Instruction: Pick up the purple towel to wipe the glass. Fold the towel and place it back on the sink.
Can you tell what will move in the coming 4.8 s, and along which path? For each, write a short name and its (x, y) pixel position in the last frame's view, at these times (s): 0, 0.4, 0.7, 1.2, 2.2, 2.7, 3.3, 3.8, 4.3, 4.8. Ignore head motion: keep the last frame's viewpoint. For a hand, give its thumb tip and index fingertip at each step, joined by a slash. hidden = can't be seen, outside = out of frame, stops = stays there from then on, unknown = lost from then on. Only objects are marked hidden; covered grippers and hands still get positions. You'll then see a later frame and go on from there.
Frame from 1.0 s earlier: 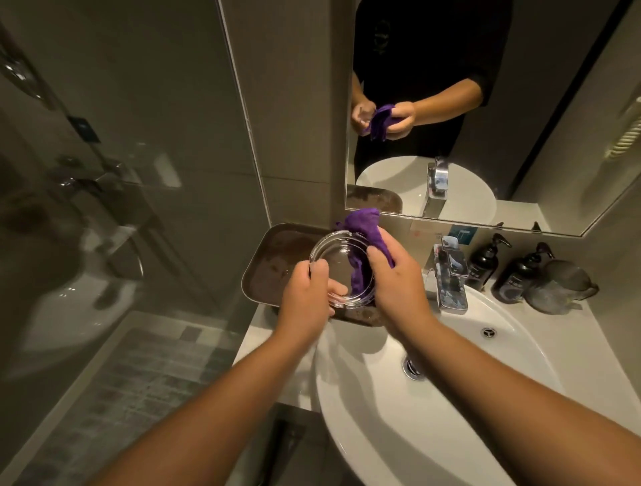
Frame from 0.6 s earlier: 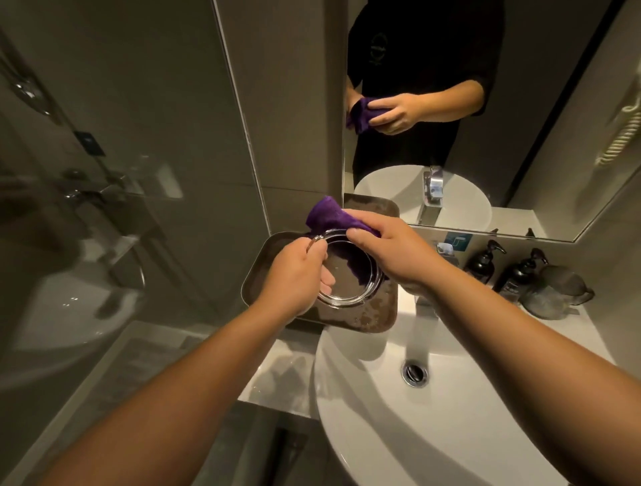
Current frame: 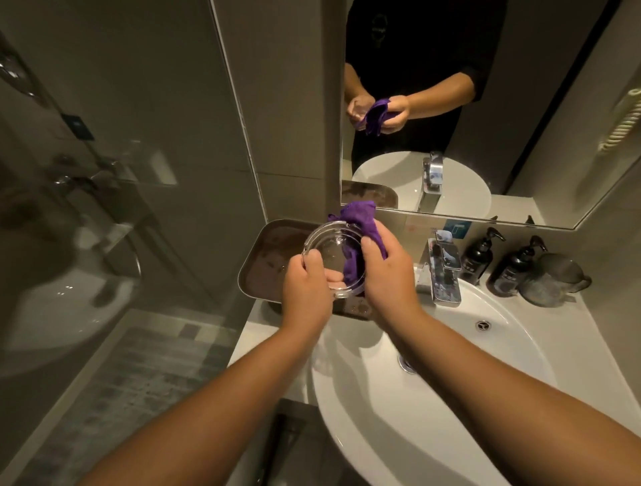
clear round glass dish: (335, 260) (348, 254) (332, 269) (314, 293) (271, 355) (273, 359) (274, 357) (267, 356) (262, 359) (262, 359)
purple towel: (361, 228) (331, 206) (352, 236) (339, 272) (279, 338) (279, 340) (281, 329) (299, 331) (377, 385) outside
left hand: (313, 252)/(326, 259) (327, 220)/(333, 245) (308, 252)/(321, 267) (286, 283)/(298, 292) (241, 346)/(236, 352) (239, 352)/(234, 345) (235, 363)/(231, 345) (244, 329)/(259, 346) (356, 371)/(365, 355) outside/(487, 460)
right hand: (364, 237)/(352, 218) (343, 211)/(324, 196) (359, 245)/(347, 227) (335, 275)/(329, 267) (284, 334)/(287, 330) (282, 339)/(286, 331) (289, 333)/(287, 329) (295, 328)/(293, 324) (369, 443)/(379, 360) outside

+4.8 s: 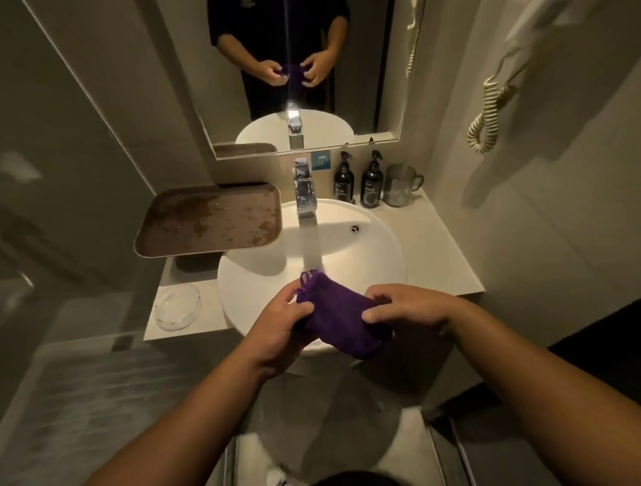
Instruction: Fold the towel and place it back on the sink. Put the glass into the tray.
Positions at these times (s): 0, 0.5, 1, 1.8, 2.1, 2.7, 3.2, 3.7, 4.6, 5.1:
clear round glass dish: (177, 307) (177, 307) (177, 307) (177, 307) (177, 307) (177, 307) (177, 307) (173, 307) (164, 267) (184, 204)
purple towel: (340, 315) (347, 347) (336, 377) (324, 348) (328, 345) (296, 358) (267, 338) (239, 320) (239, 320) hidden
left hand: (321, 305)/(326, 283) (334, 349)/(331, 312) (321, 376)/(321, 340) (308, 327)/(302, 307) (316, 368)/(316, 341) (259, 353)/(241, 320) (165, 329)/(144, 305) (172, 324)/(152, 295) (165, 284)/(138, 254) (186, 221)/(168, 196)
right hand: (359, 316)/(363, 315) (358, 337)/(351, 335) (360, 350)/(349, 350) (331, 321)/(343, 320) (344, 362)/(333, 336) (283, 342)/(281, 310) (181, 320)/(186, 289) (175, 325)/(172, 284) (167, 286)/(164, 245) (187, 219)/(189, 190)

